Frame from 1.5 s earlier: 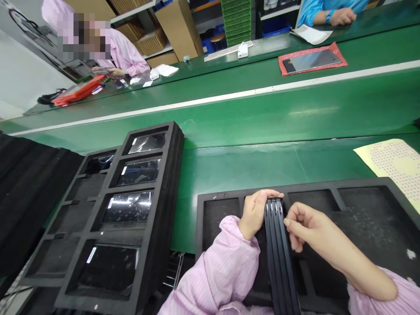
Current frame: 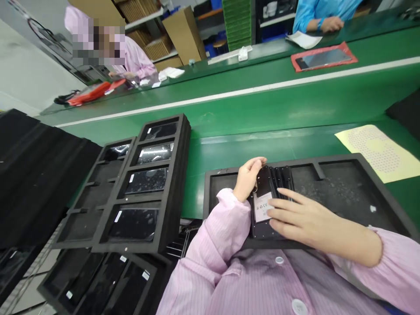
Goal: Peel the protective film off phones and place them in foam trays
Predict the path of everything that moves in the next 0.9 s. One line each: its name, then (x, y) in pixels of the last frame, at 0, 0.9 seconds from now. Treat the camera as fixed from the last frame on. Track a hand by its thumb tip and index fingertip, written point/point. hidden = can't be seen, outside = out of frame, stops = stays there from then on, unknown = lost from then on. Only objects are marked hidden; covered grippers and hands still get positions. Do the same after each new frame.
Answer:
stack of black phones: (270, 201) (278, 227)
left hand: (262, 157)/(266, 158) (272, 232)/(266, 210)
right hand: (278, 224)/(270, 225) (289, 258)/(285, 223)

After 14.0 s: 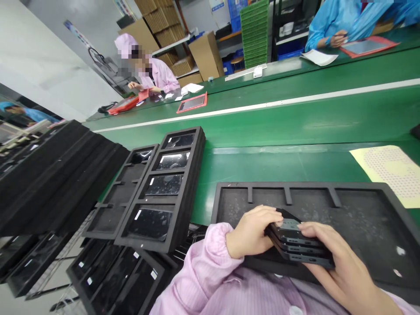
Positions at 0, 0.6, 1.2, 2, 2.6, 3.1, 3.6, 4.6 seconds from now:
stack of black phones: (297, 241) (281, 225) (279, 225) (278, 225) (278, 226) (278, 210) (281, 228) (293, 241)
left hand: (274, 233)/(284, 226) (269, 216)/(274, 212) (274, 206)/(263, 218) (275, 198)/(265, 212) (275, 193)/(266, 210) (272, 195)/(269, 212) (279, 228)/(276, 201) (292, 257)/(294, 244)
right hand: (309, 252)/(302, 233) (283, 223)/(289, 224) (279, 205)/(287, 212) (276, 197)/(286, 207) (273, 193)/(285, 206) unknown

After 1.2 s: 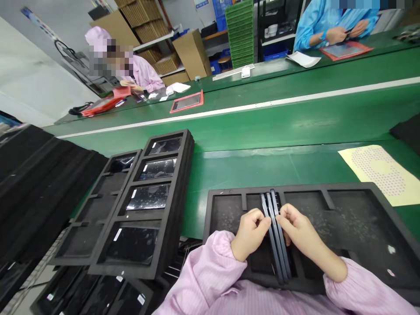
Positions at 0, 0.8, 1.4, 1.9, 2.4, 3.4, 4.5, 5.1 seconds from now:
stack of black phones: (277, 236) (277, 237) (277, 237) (274, 219) (280, 242) (296, 265) (300, 286) (291, 280)
left hand: (271, 216)/(260, 229) (272, 207)/(261, 222) (271, 203)/(262, 221) (267, 203)/(266, 221) (278, 244)/(272, 211) (297, 287)/(297, 268) (289, 270)/(293, 258) (281, 260)/(285, 252)
right hand: (276, 215)/(284, 222) (273, 206)/(282, 215) (269, 201)/(282, 214) unknown

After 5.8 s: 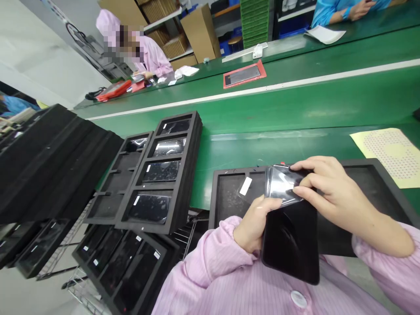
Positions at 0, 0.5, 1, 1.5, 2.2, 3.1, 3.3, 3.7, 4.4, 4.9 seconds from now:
stack of black phones: (291, 226) (285, 220) (305, 225) (310, 225) (294, 221) (271, 202) (276, 207) (310, 225) (295, 220) (299, 229)
black phone with barcode label: hidden (326, 221) (371, 208) (374, 196) stops
black phone with barcode label: hidden hidden hidden hidden hidden (331, 200) (317, 206) (333, 221) stops
left hand: (288, 202)/(292, 202) (286, 200)/(283, 198) (303, 228)/(305, 214) (304, 239)/(316, 216) (284, 194)/(287, 199) (275, 196)/(276, 192) (278, 205)/(281, 198) (308, 238)/(309, 230) (298, 226)/(298, 221) (305, 225)/(297, 224)
right hand: (300, 184)/(306, 195) (336, 196)/(323, 193) (378, 194)/(373, 187) (333, 223)/(322, 232) (302, 198)/(302, 203) (334, 183)/(332, 193) (326, 191)/(333, 197) (323, 175)/(311, 179) (315, 278)/(300, 272) (323, 286)/(289, 264)

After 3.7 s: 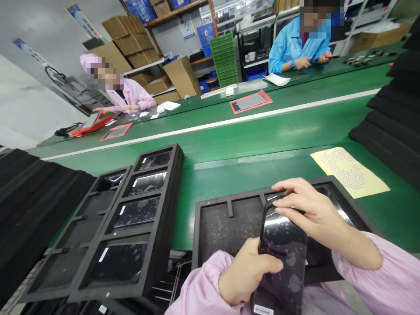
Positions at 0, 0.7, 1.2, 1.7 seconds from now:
stack of black phones: (282, 255) (270, 252) (272, 263) (264, 260)
left hand: (284, 270)/(286, 260) (272, 259)/(273, 253) (275, 258)/(271, 257) (256, 224)/(266, 232)
right hand: (281, 204)/(276, 207) outside/(284, 314) outside/(269, 307) (273, 216)/(278, 230)

